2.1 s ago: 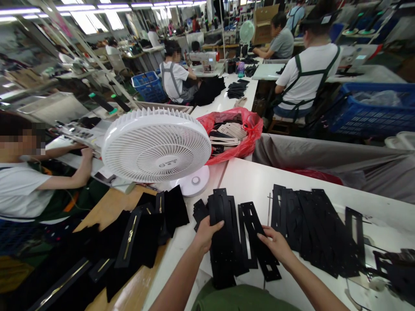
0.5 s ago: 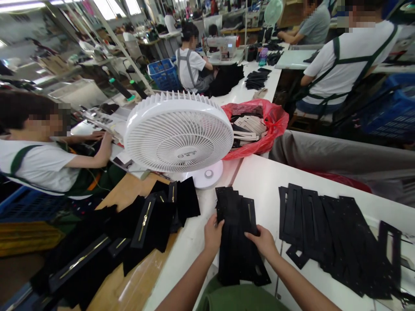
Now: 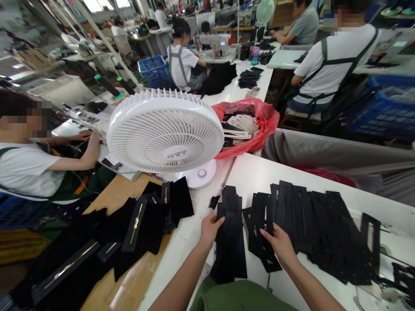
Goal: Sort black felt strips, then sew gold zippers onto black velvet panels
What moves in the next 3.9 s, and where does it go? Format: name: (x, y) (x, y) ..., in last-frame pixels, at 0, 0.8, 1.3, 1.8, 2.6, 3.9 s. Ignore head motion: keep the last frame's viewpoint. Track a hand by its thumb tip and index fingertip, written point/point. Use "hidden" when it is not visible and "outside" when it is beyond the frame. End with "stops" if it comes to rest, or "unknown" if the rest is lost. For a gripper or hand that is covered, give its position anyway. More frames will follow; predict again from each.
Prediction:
left hand: (226, 217)/(224, 215) (221, 218)/(220, 218) (220, 222)/(218, 223) (218, 220)/(215, 224) (216, 224)/(216, 222) (197, 224)/(199, 227)
right hand: (260, 228)/(259, 224) (263, 230)/(258, 226) (266, 229)/(262, 225) (237, 217)/(236, 215) stops

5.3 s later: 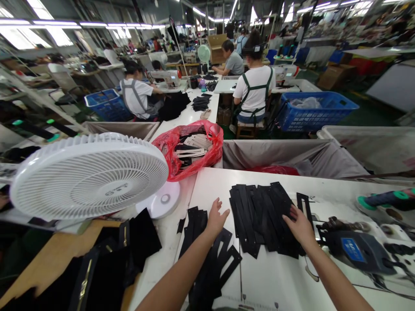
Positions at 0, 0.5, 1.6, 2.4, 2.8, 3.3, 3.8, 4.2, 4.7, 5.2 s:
stack of black felt strips: (207, 255) (200, 254) (197, 255) (197, 253) (206, 246) (210, 256) (206, 256) (204, 254) (202, 254) (199, 254)
left hand: (228, 210)/(220, 200) (193, 254)/(185, 241) (173, 257)/(175, 257) (184, 247)/(188, 240) (205, 234)/(208, 229) (224, 255)/(222, 252) (233, 217)/(231, 214) (190, 248)/(186, 239) (194, 253)/(185, 247) (186, 254)/(180, 248)
right hand: (281, 213)/(284, 205) (209, 248)/(215, 244) (213, 243)/(215, 245) (222, 246)/(223, 250) (249, 233)/(244, 238) (270, 242)/(263, 242) (262, 204)/(261, 202) (231, 267)/(227, 252) (212, 254)/(213, 255) (210, 244)/(211, 243)

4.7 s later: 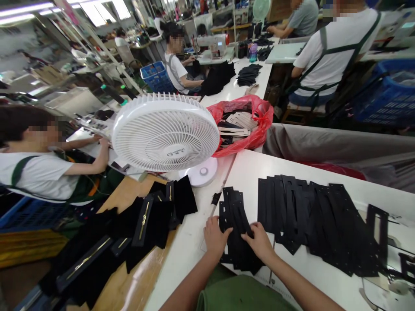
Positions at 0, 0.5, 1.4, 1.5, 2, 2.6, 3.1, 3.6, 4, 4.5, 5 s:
left hand: (228, 227)/(220, 219) (220, 226)/(215, 219) (226, 221)/(224, 214) (227, 220)/(225, 215) (220, 215)/(222, 215) (217, 216)/(220, 216) (234, 216)/(237, 217) (226, 232)/(224, 227) (220, 226)/(219, 227) (213, 216)/(213, 218) (235, 217)/(238, 214)
right hand: (246, 235)/(247, 235) (245, 225)/(244, 224) (235, 227)/(237, 222) (232, 227)/(234, 222) (236, 222)/(234, 222) (244, 222)/(243, 221) (240, 226)/(241, 220) (245, 224)/(244, 222) (240, 226)/(240, 219) (238, 226)/(237, 220) (254, 220)/(248, 222)

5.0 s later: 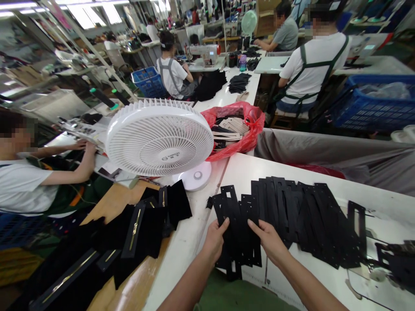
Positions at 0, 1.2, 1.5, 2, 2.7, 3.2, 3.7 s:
stack of black felt strips: (235, 230) (231, 233) (225, 234) (225, 234) (216, 220) (227, 217) (255, 202)
left hand: (230, 219)/(232, 216) (233, 223)/(223, 208) (228, 228)/(223, 225) (218, 222)/(223, 224) (217, 217)/(218, 221) (225, 205)/(227, 204) (250, 193)/(254, 194)
right hand: (248, 220)/(242, 223) (269, 220)/(268, 215) (231, 225)/(232, 223) (236, 218)/(236, 224) (248, 209)/(249, 213) (286, 204)/(284, 211) (312, 208)/(303, 203)

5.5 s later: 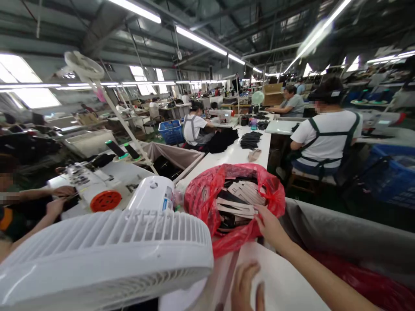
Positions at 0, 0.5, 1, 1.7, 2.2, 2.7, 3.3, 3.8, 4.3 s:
bunch of black and beige strips: hidden hidden hidden hidden (240, 202) (239, 190) (246, 172) (253, 228) hidden
right hand: (257, 217)/(251, 208) (249, 198)/(254, 187) (233, 228)/(230, 204) (231, 232)/(230, 209) (232, 225)/(228, 210) (239, 195)/(240, 186) (246, 179)/(247, 170) unknown

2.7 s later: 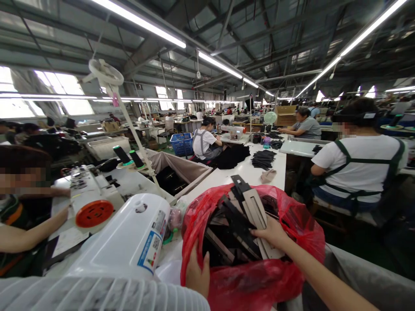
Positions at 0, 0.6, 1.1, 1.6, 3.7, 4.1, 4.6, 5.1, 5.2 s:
bunch of black and beige strips: (252, 220) (266, 200) outside hidden hidden hidden hidden hidden hidden
left hand: (207, 251)/(201, 240) (272, 230)/(251, 207) unknown
right hand: (253, 229)/(253, 215) (266, 210)/(266, 197) unknown

